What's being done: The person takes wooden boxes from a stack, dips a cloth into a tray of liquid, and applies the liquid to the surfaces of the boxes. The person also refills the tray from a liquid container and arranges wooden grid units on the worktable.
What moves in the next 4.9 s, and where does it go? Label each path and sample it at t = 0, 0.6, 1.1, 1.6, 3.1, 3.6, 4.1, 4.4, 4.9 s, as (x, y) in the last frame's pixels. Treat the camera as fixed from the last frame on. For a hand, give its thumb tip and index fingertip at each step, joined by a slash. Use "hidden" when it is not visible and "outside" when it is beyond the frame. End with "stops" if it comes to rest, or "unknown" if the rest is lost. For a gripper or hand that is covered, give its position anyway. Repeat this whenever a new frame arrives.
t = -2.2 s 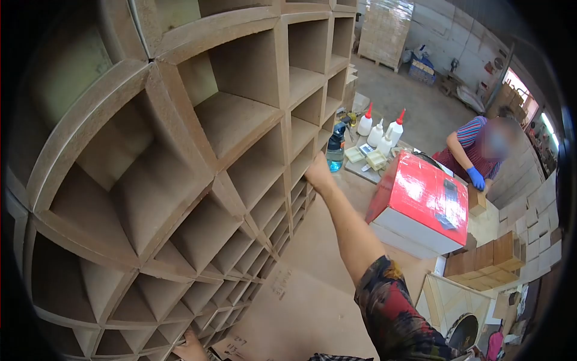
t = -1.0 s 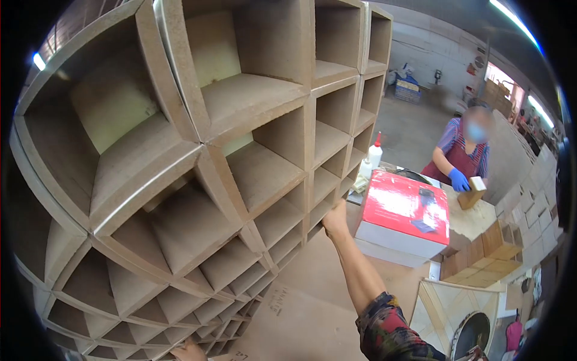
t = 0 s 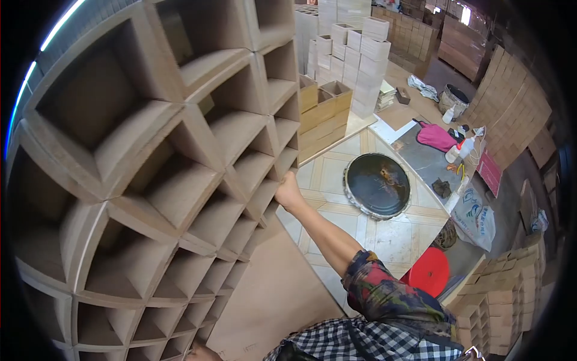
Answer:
stack of open wooden boxes: (171, 230) (277, 198) (295, 178) (304, 183) (320, 163) (300, 159) (322, 145) stops
pair of small wooden boxes: hidden hidden (215, 229) (220, 178) (250, 177) (237, 159) (264, 154) stops
left hand: (187, 340)/(179, 340) (249, 297)/(238, 302) (269, 267)/(259, 270) (284, 244)/(279, 247) (303, 221)/(299, 221) (305, 219)/(295, 218) (334, 232)/(317, 231) (361, 232)/(349, 226) (385, 243)/(374, 238)
right hand: (260, 181)/(259, 173) (322, 172)/(321, 166) (337, 159)/(335, 156) (356, 154)/(357, 149) (427, 220)/(427, 212) (427, 224)/(426, 215) (426, 228)/(423, 222) (425, 229)/(423, 222) (435, 231)/(434, 230)

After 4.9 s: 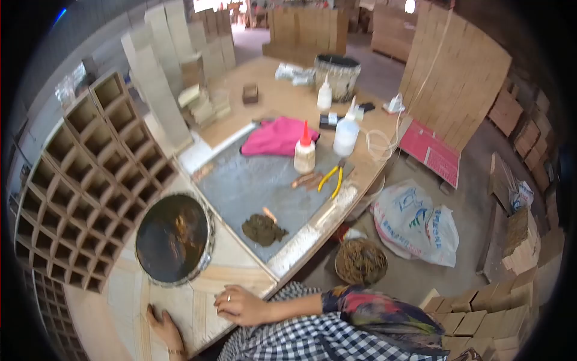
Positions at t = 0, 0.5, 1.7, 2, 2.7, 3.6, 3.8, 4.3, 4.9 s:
metal bowl: hidden hidden (336, 62) (336, 62) (333, 74) (334, 61) (335, 59) (340, 60) (354, 58)
left hand: (161, 313)/(148, 304) (161, 310)/(151, 303) (212, 268)/(199, 278) (252, 214)/(237, 225) (273, 181)/(259, 191) (275, 179)/(259, 191) (274, 182)/(257, 193) (257, 206)/(239, 218) (219, 257)/(201, 271)
right hand: (224, 312)/(226, 309) (270, 258)/(271, 256) (366, 38)/(368, 40) (347, 55)/(351, 58) (346, 75)/(348, 77) (349, 59)/(351, 61) (353, 60)/(355, 62) (362, 62)/(364, 64) (374, 66)/(374, 67)

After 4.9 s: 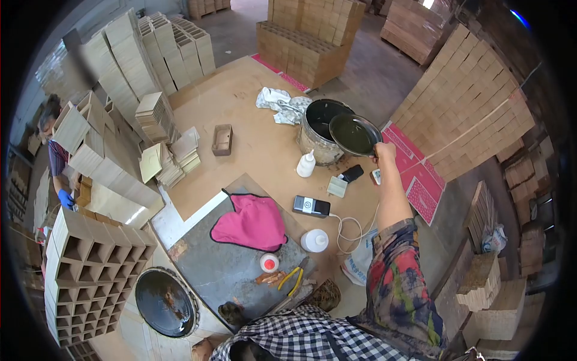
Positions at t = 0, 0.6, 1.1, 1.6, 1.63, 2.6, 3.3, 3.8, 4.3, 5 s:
metal bowl: (354, 134) (347, 157) (239, 210) (167, 299) (168, 302) (170, 300) (165, 299) (158, 297) (152, 297) (144, 302)
left hand: (204, 325)/(193, 331) (205, 339)/(194, 345) (208, 343)/(196, 343) (206, 353)/(194, 349) (206, 354)/(194, 350) (207, 360)/(195, 353) stops
right hand: (376, 146)/(376, 147) (372, 169)/(376, 167) (282, 204)/(289, 200) (177, 287)/(179, 282) (177, 290)/(178, 285) (178, 289)/(177, 284) (172, 289)/(172, 283) (164, 287)/(163, 282) (158, 288)/(156, 283) (152, 300)/(148, 299)

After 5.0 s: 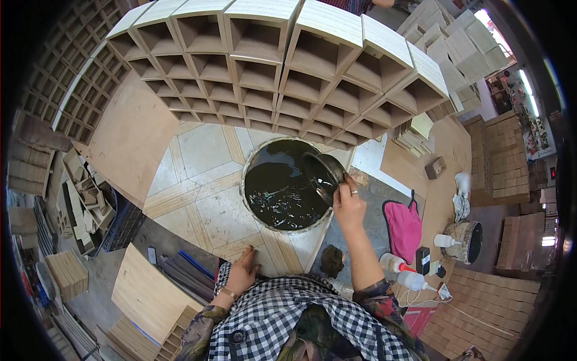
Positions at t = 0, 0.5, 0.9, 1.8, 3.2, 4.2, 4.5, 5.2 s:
pair of small wooden boxes: (142, 32) (142, 32) (142, 32) (142, 32) (95, 117) (222, 223) (224, 222) (221, 228)
metal bowl: (325, 178) (330, 186) (391, 203) (474, 241) hidden hidden hidden hidden
dark stained cloth: (332, 261) (332, 261) (332, 261) (332, 261) (332, 260) (279, 186) (271, 160) (238, 226)
left hand: (257, 268)/(254, 250) (257, 268)/(254, 251) (259, 269)/(254, 249) (264, 267)/(254, 253) (89, 142)/(96, 123) (216, 226)/(218, 219) (217, 226)/(219, 219) (215, 231)/(215, 225)
right hand: (338, 190)/(341, 187) (350, 200)/(354, 200) (402, 224)/(402, 226) (470, 250)/(471, 255) (332, 270)/(345, 266) (272, 193)/(280, 190) (259, 162)/(269, 156) (219, 234)/(225, 231)

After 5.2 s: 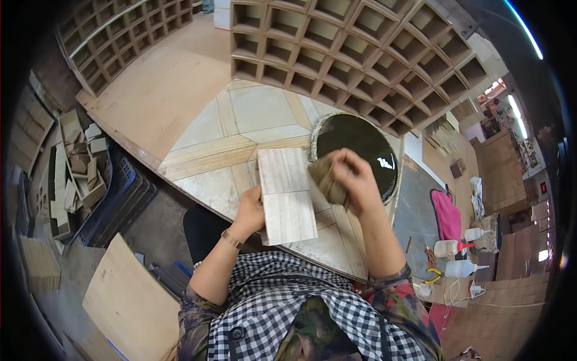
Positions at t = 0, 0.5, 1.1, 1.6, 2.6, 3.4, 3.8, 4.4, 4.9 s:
pair of small wooden boxes: (287, 196) (287, 195) (287, 206) (287, 204) (287, 189) (283, 166) (278, 167) (283, 168) (285, 189)
dark stained cloth: (328, 180) (279, 153) (254, 175) (252, 174) (363, 223) (308, 153) (313, 157) (323, 164) (355, 223)
left hand: (278, 199)/(277, 192) (278, 199)/(276, 193) (279, 203)/(277, 192) (280, 201)/(278, 188) (277, 183)/(279, 174) (270, 158)/(277, 153) (264, 159)/(276, 159) (256, 198)/(268, 181) (271, 197)/(277, 181)
right hand: (327, 171)/(332, 169) (274, 155)/(276, 146) (255, 176)/(256, 170) (252, 177)/(254, 174) (363, 218)/(366, 212) (296, 147)/(299, 143) (288, 201)/(290, 193) (325, 160)/(328, 152) (350, 216)/(355, 210)

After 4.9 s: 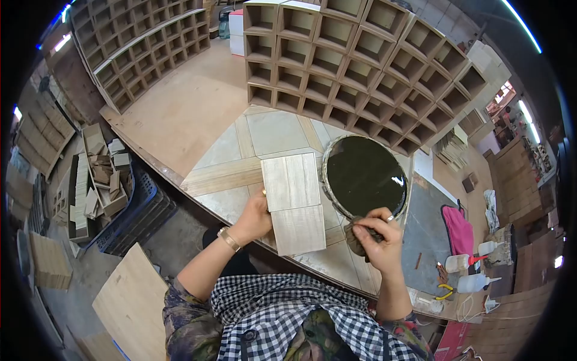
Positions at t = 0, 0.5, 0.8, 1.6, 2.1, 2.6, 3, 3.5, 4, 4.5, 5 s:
pair of small wooden boxes: (294, 205) (296, 210) (296, 209) (307, 221) (304, 213) (300, 212) (295, 210) (297, 210) (297, 209) (307, 201) (302, 188)
dark stained cloth: (362, 238) (295, 176) (302, 252) hidden hidden (307, 183) (318, 184) (331, 185) (346, 232) (358, 208) (336, 181)
left hand: (282, 213)/(288, 198) (285, 219)/(288, 208) (287, 221)/(289, 203) (289, 229)/(299, 212) (283, 225)/(290, 214) (292, 223)/(293, 206) (291, 222)/(292, 204) (289, 220)/(291, 204) (290, 220)/(290, 204) (291, 190)/(297, 188) (285, 180)/(294, 180)
right hand: (353, 229)/(357, 224) (291, 174)/(294, 172) (297, 254)/(301, 249) (287, 169)/(288, 164) (271, 182)/(273, 178) (303, 181)/(305, 178) (318, 228)/(320, 223) (323, 183)/(325, 180) (339, 229)/(343, 226) (355, 201)/(360, 195) (314, 164)/(317, 164)

